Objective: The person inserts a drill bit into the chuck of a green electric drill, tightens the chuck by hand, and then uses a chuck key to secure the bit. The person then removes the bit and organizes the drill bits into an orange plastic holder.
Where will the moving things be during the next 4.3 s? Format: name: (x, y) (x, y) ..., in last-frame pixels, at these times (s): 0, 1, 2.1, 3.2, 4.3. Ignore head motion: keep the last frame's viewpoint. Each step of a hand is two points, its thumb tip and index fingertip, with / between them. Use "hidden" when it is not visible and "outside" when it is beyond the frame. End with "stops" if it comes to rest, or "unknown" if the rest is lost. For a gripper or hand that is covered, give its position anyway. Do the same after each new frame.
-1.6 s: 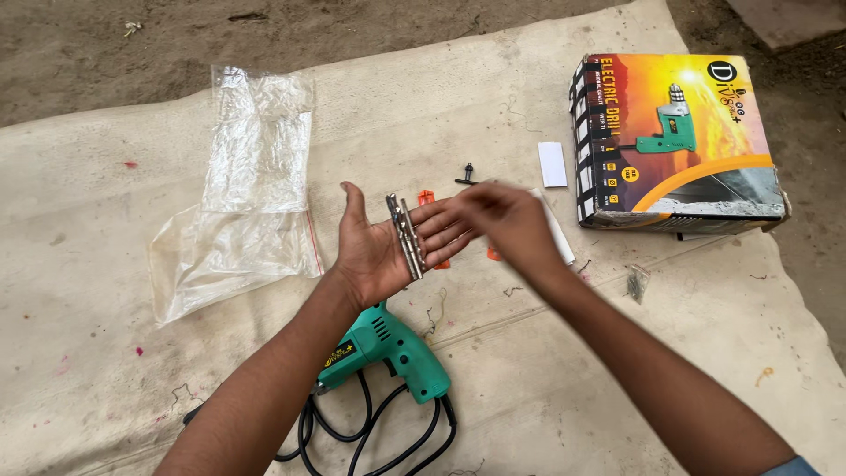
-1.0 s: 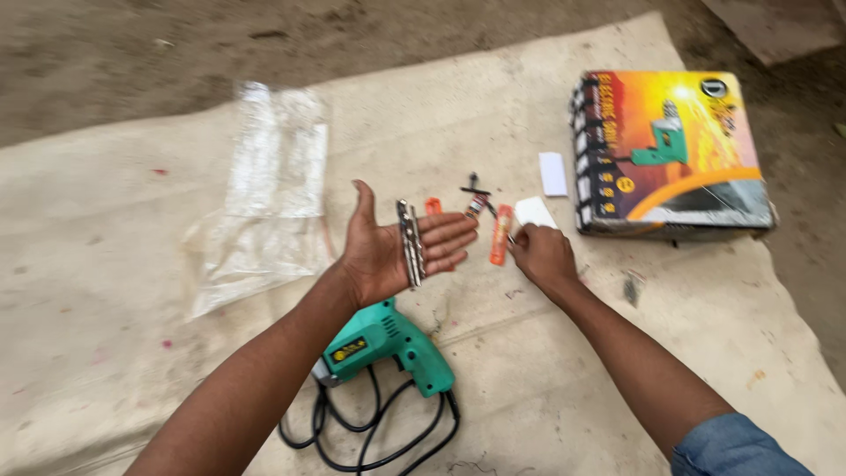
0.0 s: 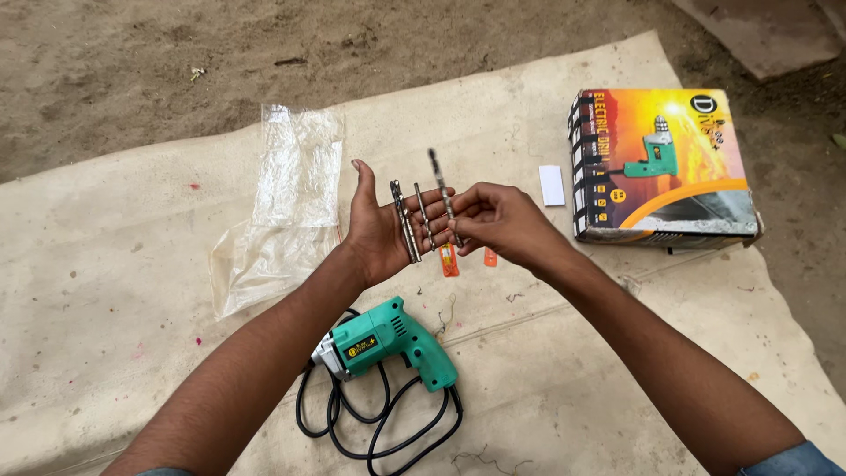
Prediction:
bunch of metal drill bits: (407, 221) (412, 229) (406, 253) (407, 246) hidden
long twist drill bit: (444, 197) (416, 212) (410, 199) hidden (420, 170)
wide orange plastic bit sleeve: (448, 254) (448, 254) (448, 254) (432, 222) hidden
narrow orange plastic bit sleeve: (490, 255) (492, 226) (414, 247) (415, 244) (417, 211)
left hand: (348, 159)/(453, 194) (358, 169)/(440, 201) (396, 182)/(430, 217) (385, 197)/(417, 217) (450, 192)/(441, 196)
right hand: (451, 222)/(452, 218) (475, 258)/(485, 228) (466, 202)/(466, 204) (442, 220)/(443, 217) (460, 220)/(415, 217)

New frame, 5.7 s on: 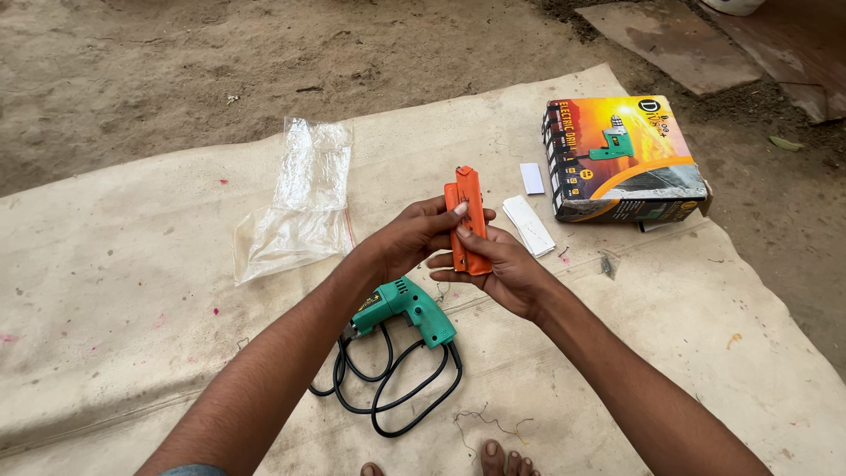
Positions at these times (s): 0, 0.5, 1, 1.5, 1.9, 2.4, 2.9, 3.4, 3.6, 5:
bunch of metal drill bits: hidden hidden hidden (427, 247) (429, 252) (431, 258) (424, 203) (434, 226) (445, 230) (476, 193)
long twist drill bit: hidden (446, 174) (410, 166) (428, 174) (458, 171) (432, 183) (438, 182) (435, 196) (454, 198) hidden
wide orange plastic bit sleeve: (472, 219) (473, 216) (506, 215) (489, 215) (479, 213) (511, 217) (510, 214) (493, 219) (480, 226) (487, 231)
narrow orange plastic bit sleeve: (455, 227) (444, 216) (412, 203) (421, 209) (444, 196) (429, 221) (441, 213) (453, 218) (466, 225) (480, 244)
dark red bit sleeve: hidden (458, 228) (427, 204) (431, 213) (480, 207) (494, 208) (504, 207) (502, 206) (490, 211) hidden
left hand: (465, 201)/(483, 214) (452, 191)/(461, 204) (416, 178)/(427, 192) (431, 199)/(437, 207) (474, 202)/(462, 196) (423, 202)/(437, 201) (443, 200)/(443, 191) (456, 208)/(452, 200) (471, 212)/(468, 207) (486, 196)/(484, 206)
right hand: (463, 225)/(442, 234) (470, 216)/(448, 230) (489, 219)/(476, 215) (490, 222)/(480, 224) (482, 223)/(472, 217) (510, 208)/(498, 205) (510, 204)/(496, 208) (490, 202)/(478, 223) (485, 202)/(473, 230) (512, 202)/(475, 205)

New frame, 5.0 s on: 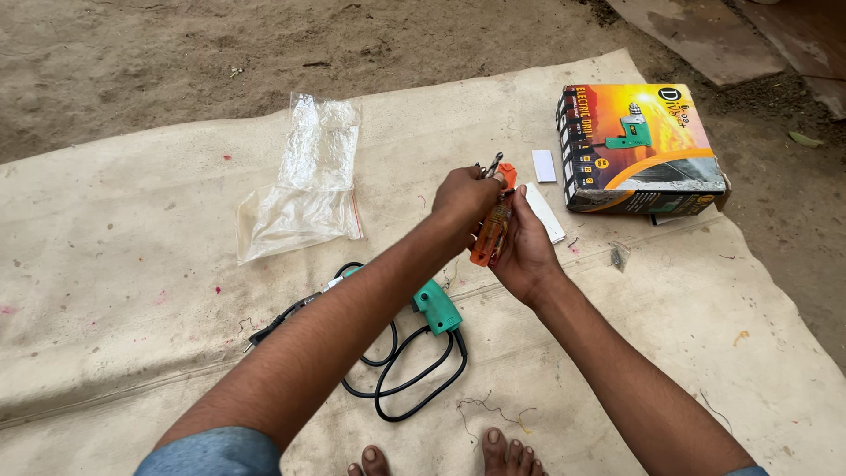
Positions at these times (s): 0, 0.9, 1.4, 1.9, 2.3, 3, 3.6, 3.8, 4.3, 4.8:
bunch of metal drill bits: (486, 178) (459, 231) (475, 237) (479, 236) (483, 232) (508, 231) (532, 226) (514, 250) (424, 202) (424, 202)
long twist drill bit: hidden hidden hidden hidden hidden hidden hidden hidden (405, 184) (408, 165)
narrow orange plastic bit sleeve: (489, 231) (495, 233) (490, 233) (493, 235) (497, 234) (508, 226) (524, 224) (511, 240) (443, 189) (443, 189)
left hand: (497, 182)/(494, 193) (471, 191)/(479, 210) (497, 212)/(494, 207) (487, 195)/(491, 198) (487, 195)/(492, 194) (491, 185)/(490, 194) (478, 175)/(481, 192) (467, 178)/(469, 196) (401, 185)/(406, 198) (395, 196)/(379, 186)
right hand: (525, 189)/(486, 190) (521, 209)/(490, 218) (516, 208)/(491, 215) (513, 206)/(482, 213) (517, 204)/(492, 211) (531, 201)/(495, 210) (524, 196)/(521, 221) (509, 224)/(503, 236) (467, 185)/(470, 196) (481, 173)/(480, 153)

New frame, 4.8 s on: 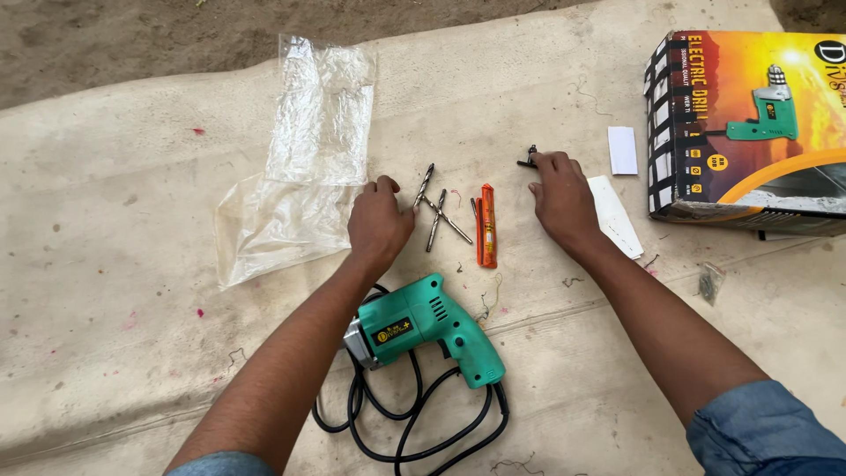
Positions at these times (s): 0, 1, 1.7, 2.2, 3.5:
wide orange plastic bit sleeve: hidden (476, 239) (476, 239) (482, 235) (490, 226)
narrow orange plastic bit sleeve: (488, 225) (488, 225) (499, 228) (532, 204) (522, 218)
dark red bit sleeve: (476, 222) (476, 222) (476, 222) (492, 233) (497, 222)
black chuck key: (530, 159) (474, 211) stops
left hand: (416, 210)/(395, 193) (463, 239)/(430, 208) (475, 246)/(430, 206) (482, 245)/(430, 206) (477, 238)/(440, 205)
right hand: (534, 185)/(536, 157) (579, 226)/(609, 203) (496, 244)/(508, 224) (478, 254)/(502, 230) (513, 238)/(526, 207)

